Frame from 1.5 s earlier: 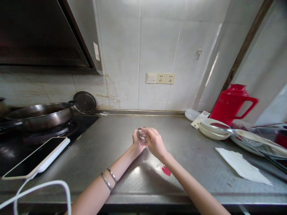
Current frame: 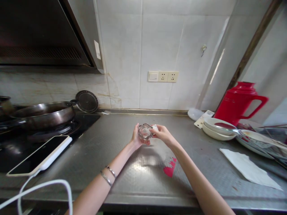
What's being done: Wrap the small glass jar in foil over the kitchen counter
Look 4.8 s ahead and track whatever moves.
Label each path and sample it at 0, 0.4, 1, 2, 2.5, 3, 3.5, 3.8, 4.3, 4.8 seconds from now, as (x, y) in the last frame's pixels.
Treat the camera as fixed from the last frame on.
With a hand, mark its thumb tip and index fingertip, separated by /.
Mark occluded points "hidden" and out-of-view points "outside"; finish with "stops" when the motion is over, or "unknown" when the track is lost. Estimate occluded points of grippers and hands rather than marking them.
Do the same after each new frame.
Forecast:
small faceted glass jar: (145, 132) (151, 127) (148, 129) (147, 131) (147, 133) (148, 135) (149, 138) (150, 138) stops
small white wipe: (155, 128) (160, 125) (153, 125) (157, 122) (153, 125) (147, 126) (147, 130) (148, 129) stops
left hand: (139, 124)/(151, 128) (147, 128)/(142, 119) (153, 138)/(142, 122) (153, 139)/(147, 126) (152, 142)/(148, 127) (152, 145)/(148, 127) (153, 147)/(152, 132) (153, 147)/(152, 132) (155, 147)/(152, 131) (156, 146)/(153, 130)
right hand: (149, 130)/(149, 129) (154, 127)/(156, 122) (148, 131)/(152, 123) (160, 122)/(157, 124) (156, 125)/(153, 125) (153, 131)/(148, 128) (153, 136)/(146, 133) (154, 134)/(148, 131) (155, 133)/(149, 130) (156, 131)/(151, 130)

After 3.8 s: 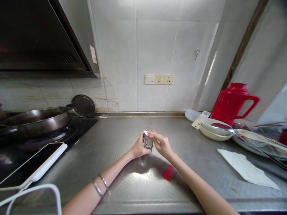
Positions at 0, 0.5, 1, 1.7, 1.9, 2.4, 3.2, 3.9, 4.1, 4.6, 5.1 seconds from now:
small faceted glass jar: (148, 142) (148, 141) (148, 139) (148, 139) (148, 140) (147, 137) (147, 137) stops
small white wipe: (146, 133) (147, 132) (147, 131) (148, 132) (146, 133) (150, 127) (143, 138) (147, 129) (146, 131) (149, 129) (146, 127)
left hand: (151, 152)/(149, 135) (153, 151)/(150, 135) (154, 150)/(150, 134) (155, 150)/(150, 134) (155, 148)/(150, 134) (154, 146)/(148, 135) unknown
right hand: (151, 138)/(145, 135) (153, 136)/(147, 134) (154, 135)/(148, 134) (154, 134)/(149, 133) (153, 138)/(147, 136) (156, 130)/(151, 128) (148, 144)/(142, 143) (152, 136)/(147, 132) (151, 137)/(146, 134) (155, 131)/(149, 128) (146, 144)/(147, 127)

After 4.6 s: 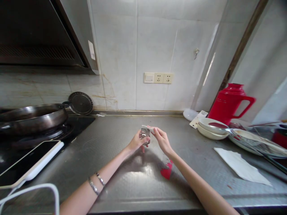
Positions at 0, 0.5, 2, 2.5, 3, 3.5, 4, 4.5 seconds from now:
left hand: (150, 138)/(147, 133) (148, 137)/(148, 129) (151, 147)/(146, 131) (154, 146)/(147, 130) (154, 146)/(149, 131) (151, 142)/(150, 132) (154, 144)/(148, 131) (151, 140)/(146, 132)
right hand: (154, 129)/(148, 126) (145, 142)/(146, 125) (154, 132)/(148, 129) (153, 134)/(146, 131) (154, 132)/(148, 130) (148, 141)/(140, 137) (154, 130)/(148, 127) (150, 138)/(142, 135)

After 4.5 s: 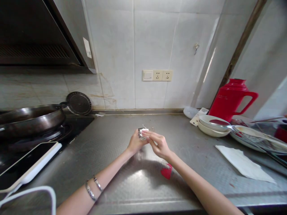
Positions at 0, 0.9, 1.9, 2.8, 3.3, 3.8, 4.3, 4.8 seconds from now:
small white wipe: (144, 131) (141, 136) (143, 132) hidden hidden (148, 127) (147, 125) (144, 130)
right hand: (149, 138)/(141, 135) (147, 142)/(139, 138) (149, 139)/(141, 135) (143, 147)/(143, 127) (143, 141)/(144, 126) (151, 128)/(146, 127) (150, 131)/(147, 124) (149, 134)/(143, 131)

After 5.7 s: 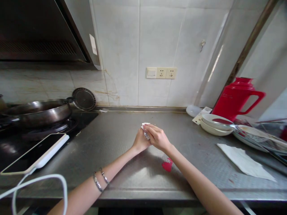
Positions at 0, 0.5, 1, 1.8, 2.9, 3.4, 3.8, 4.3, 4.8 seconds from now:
small faceted glass jar: (146, 133) (149, 133) (146, 132) (146, 130) (148, 131) (145, 131) (146, 130) stops
small white wipe: (145, 125) (150, 125) (148, 124) (147, 122) (148, 123) (147, 126) (148, 126) (145, 121) (148, 120)
left hand: (156, 139)/(154, 128) (155, 141)/(151, 130) (154, 138)/(150, 128) (154, 137)/(149, 127) (154, 137)/(151, 133) (151, 136)/(150, 135) (152, 135)/(150, 133) (151, 134)/(147, 128) unknown
right hand: (148, 131)/(142, 129) (155, 125)/(150, 126) (150, 133)/(143, 129) (152, 130)/(145, 126) (153, 127)/(147, 125) (150, 136)/(142, 132) (153, 130)/(147, 127) (148, 125)/(145, 122) (150, 127)/(148, 121)

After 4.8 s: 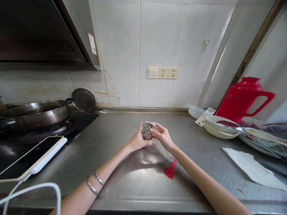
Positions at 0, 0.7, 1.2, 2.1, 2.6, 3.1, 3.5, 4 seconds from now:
small white wipe: (149, 123) (151, 126) (146, 127) (146, 127) (144, 130) (142, 134) (151, 123) (147, 125)
right hand: (151, 130)/(149, 124) (154, 127)/(152, 127) (153, 134)/(146, 129) (152, 134)/(145, 130) (152, 139)/(142, 137) (149, 142)/(141, 139) (157, 128)/(152, 125) (153, 134)/(147, 128)

